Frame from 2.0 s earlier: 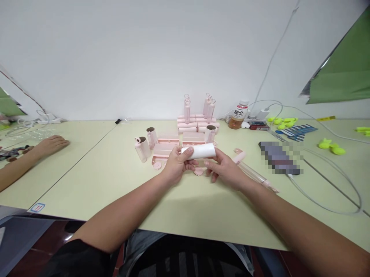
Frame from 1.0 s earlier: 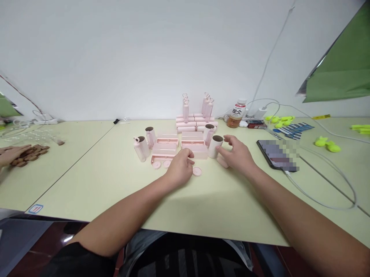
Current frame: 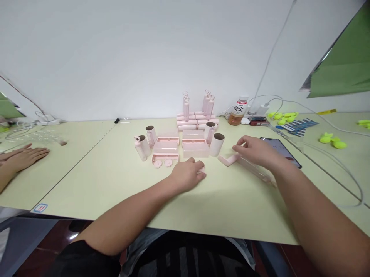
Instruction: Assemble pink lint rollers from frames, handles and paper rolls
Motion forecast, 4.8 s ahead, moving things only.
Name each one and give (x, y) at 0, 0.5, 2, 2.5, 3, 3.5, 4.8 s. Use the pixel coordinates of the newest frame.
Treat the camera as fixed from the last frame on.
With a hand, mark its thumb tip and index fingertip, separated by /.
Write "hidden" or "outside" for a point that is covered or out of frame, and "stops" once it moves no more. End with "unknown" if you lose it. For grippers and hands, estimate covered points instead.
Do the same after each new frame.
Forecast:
pink roller frame: (232, 159) (234, 156) (207, 183) (205, 184) (180, 149) (207, 150) (204, 163)
translucent pink roller handle: (257, 172) (256, 170) (217, 179) (222, 181) (205, 183) (196, 193) (194, 192)
left hand: (203, 173)/(202, 170) (202, 169)/(205, 171) (215, 187)/(217, 184) (206, 187)/(213, 182) (187, 153)/(187, 152) (199, 149)/(195, 152) (194, 164)/(193, 161)
right hand: (234, 148)/(238, 150) (239, 165)/(250, 163) (214, 192)/(212, 185) (224, 188)/(233, 186) (210, 186)/(208, 189) (197, 197)/(193, 189) (195, 203)/(186, 189)

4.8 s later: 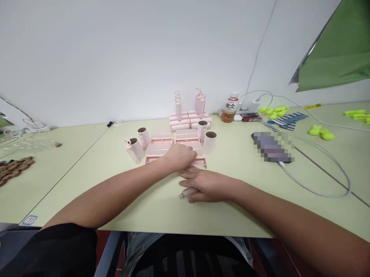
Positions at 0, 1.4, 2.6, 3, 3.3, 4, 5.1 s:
translucent pink roller handle: (187, 193) (196, 175) (190, 184) (203, 169) (205, 167) (213, 154) (212, 152)
left hand: (189, 163)/(187, 161) (197, 179)/(187, 172) (200, 195)/(196, 185) (194, 180)/(185, 176) (201, 184)/(190, 181) (202, 194)/(202, 194) (203, 203)/(199, 203)
right hand: (190, 203)/(181, 190) (192, 175)/(196, 180) (212, 156)/(223, 159) (210, 154)/(216, 155) (204, 175)/(200, 167) (210, 155)/(219, 158) (217, 153)/(213, 139)

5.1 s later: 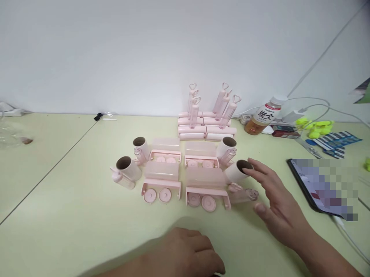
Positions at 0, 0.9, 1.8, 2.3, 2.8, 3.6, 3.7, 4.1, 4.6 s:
white paper roll: (238, 172) (238, 172) (235, 171) (246, 168) (221, 218) (205, 188) stops
round pink end cap: (209, 203) (209, 203) (209, 203) (209, 203) (209, 203) (209, 203) (210, 207) (214, 216) (219, 220)
left hand: outside/(218, 275) (205, 237)/(205, 237) (198, 205)/(198, 205) (208, 232)/(210, 230) (216, 227)/(222, 202) (207, 204)/(200, 180) (206, 204)/(200, 180) (208, 206)/(201, 180) (209, 208)/(201, 181)
right hand: (253, 202)/(243, 171) (270, 166)/(260, 151) (265, 168)/(239, 160) (255, 167)/(263, 166) (255, 213)/(250, 218) (212, 217)/(203, 204) (212, 217)/(203, 203) (212, 223)/(202, 208) (219, 224)/(220, 227)

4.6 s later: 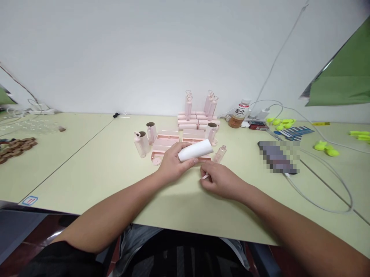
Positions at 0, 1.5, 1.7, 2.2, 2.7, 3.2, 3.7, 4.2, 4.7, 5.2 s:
white paper roll: (195, 151) (201, 158) (200, 158) (199, 158) (189, 148) (189, 143) (190, 146) (189, 147) (198, 159) (198, 161)
round pink end cap: (205, 176) (218, 154) (217, 154) (216, 154) (206, 155) hidden hidden hidden hidden hidden
round pink end cap: (188, 163) (188, 163) (188, 163) (188, 163) (188, 163) (188, 163) (195, 176) (200, 175) (213, 153) (209, 154)
left hand: (196, 161)/(192, 146) (202, 169)/(200, 154) (202, 169)/(199, 154) (200, 168)/(199, 151) (194, 155)/(184, 144) (194, 154)/(189, 144) (195, 156)/(188, 146) (195, 156)/(188, 147) (200, 171)/(196, 159) (202, 173)/(198, 161)
right hand: (205, 180)/(205, 180) (213, 162)/(214, 136) (208, 167)/(215, 135) (210, 171)/(218, 136) (196, 181)/(206, 143) (193, 179)/(184, 158) (192, 180)/(188, 173) (198, 178)/(200, 178) (215, 157)/(212, 147) (211, 160)/(204, 150)

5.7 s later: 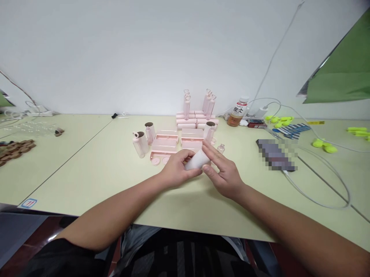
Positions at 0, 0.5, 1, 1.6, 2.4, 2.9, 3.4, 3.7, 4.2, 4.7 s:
white paper roll: (198, 160) (180, 144) (182, 147) (191, 157) (191, 156) (190, 155) (191, 156) (191, 157) (198, 161) (193, 157)
pink roller frame: hidden (195, 158) (194, 164) (196, 182) (194, 175) (196, 181) (195, 181) (194, 184) (200, 186) (196, 180)
round pink end cap: (206, 153) (180, 133) (181, 134) (194, 148) (193, 148) (192, 147) (192, 149) (193, 153) (203, 155) (194, 144)
left hand: (203, 171)/(199, 157) (186, 149)/(178, 129) (188, 149)/(178, 129) (195, 166)/(192, 146) (189, 152)/(188, 140) (171, 139)/(171, 131) (191, 162)/(194, 144) (191, 164)/(197, 149) (197, 168)/(206, 151) (195, 160)/(195, 141)
right hand: (203, 167)/(201, 146) (208, 166)/(203, 159) (209, 166)/(209, 167) (213, 174)/(211, 176) (207, 171)/(205, 161) (210, 169)/(213, 168) (217, 193)/(208, 191) (215, 199)/(215, 193) (221, 191)/(219, 190) (213, 182)/(211, 179)

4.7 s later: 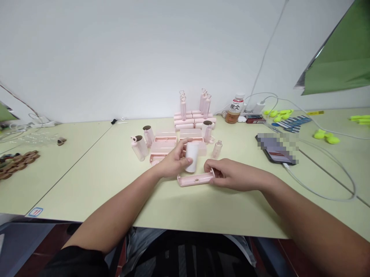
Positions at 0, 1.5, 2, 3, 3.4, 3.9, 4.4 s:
white paper roll: (191, 157) (191, 163) (191, 164) (195, 169) stops
pink roller frame: (196, 179) (203, 179) (203, 179) (203, 178) (208, 175) (208, 167) (207, 166)
round pink end cap: (193, 144) (196, 148) (195, 148) (202, 162) (205, 169) stops
left hand: (194, 160)/(193, 140) (192, 161)/(196, 145) (191, 161)/(195, 145) (196, 180)/(209, 158) (204, 181)/(213, 161) (208, 182)/(200, 169) (208, 181)/(196, 170)
right hand: (214, 181)/(211, 178) (209, 158)/(207, 155) (208, 158)/(207, 156) (205, 159)/(205, 162) (204, 169)/(205, 168) (202, 173)/(207, 169) (202, 170)/(206, 166)

